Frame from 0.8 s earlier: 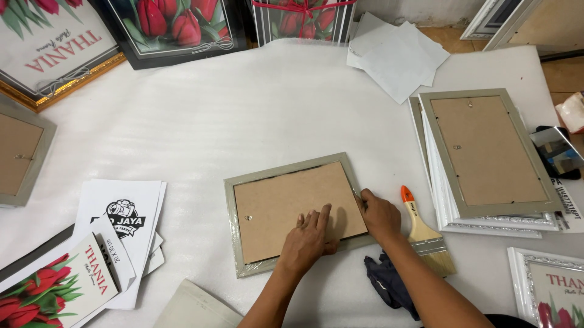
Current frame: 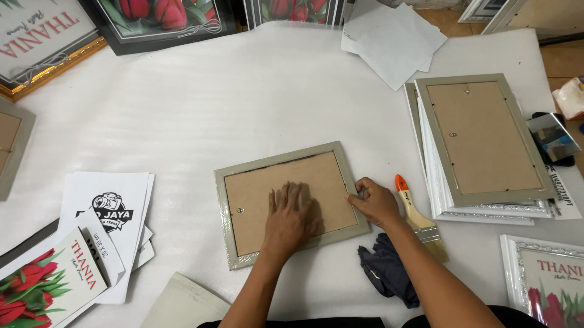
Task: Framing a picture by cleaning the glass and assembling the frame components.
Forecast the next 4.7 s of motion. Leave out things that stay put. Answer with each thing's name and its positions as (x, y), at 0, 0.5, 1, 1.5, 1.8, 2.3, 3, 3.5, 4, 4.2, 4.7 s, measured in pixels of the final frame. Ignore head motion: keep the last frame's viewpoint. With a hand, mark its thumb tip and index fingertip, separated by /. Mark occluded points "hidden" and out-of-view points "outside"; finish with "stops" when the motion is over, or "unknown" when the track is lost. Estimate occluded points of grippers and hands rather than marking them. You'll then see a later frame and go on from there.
paintbrush with orange-tipped handle: (419, 221) (419, 221) (419, 221) (419, 221) (419, 221) (419, 221) (400, 191) (248, 275) (371, 214) (337, 226) (381, 215)
left hand: (311, 219)/(308, 197) (231, 217)/(218, 224) (236, 221)/(216, 210) (240, 237)/(234, 227) (248, 230)/(244, 227) (257, 229)/(250, 231) (228, 210)/(205, 206) (232, 211)/(212, 205) (232, 214)/(216, 205) (233, 212)/(215, 205) (236, 214)/(220, 206)
right hand: (351, 198)/(360, 196) (346, 200)/(358, 199) (350, 209)/(358, 198) (366, 215)/(361, 195) (363, 214)/(356, 192) (361, 215)/(354, 198) (399, 184)/(413, 174) (264, 281)/(256, 269) (382, 209)/(390, 216) (353, 225)/(350, 217) (388, 198)/(395, 207)

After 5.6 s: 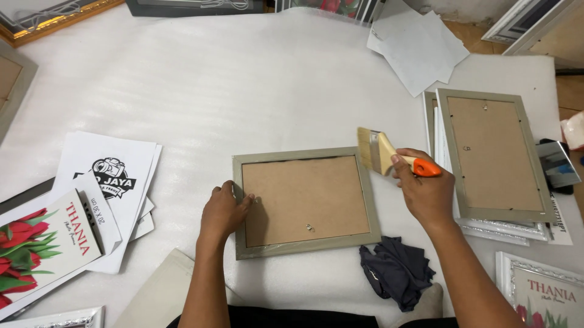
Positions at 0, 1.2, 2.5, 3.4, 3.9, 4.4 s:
grey picture frame with brown backing: (305, 201) (304, 200) (305, 202) (308, 199) (310, 199) (314, 193)
paintbrush with orange-tipped handle: (392, 157) (261, 199) (310, 181) (411, 182) (416, 178) (416, 178)
left hand: (249, 198)/(230, 188) (224, 188)/(221, 179) (240, 193)/(230, 185) (246, 201)/(235, 202) (249, 201)/(236, 199) (244, 180)/(244, 188)
right hand: (395, 159)/(395, 157) (272, 192)/(270, 189) (324, 178)/(322, 173) (388, 223)/(391, 189) (374, 211)/(369, 188) (381, 188)/(383, 180)

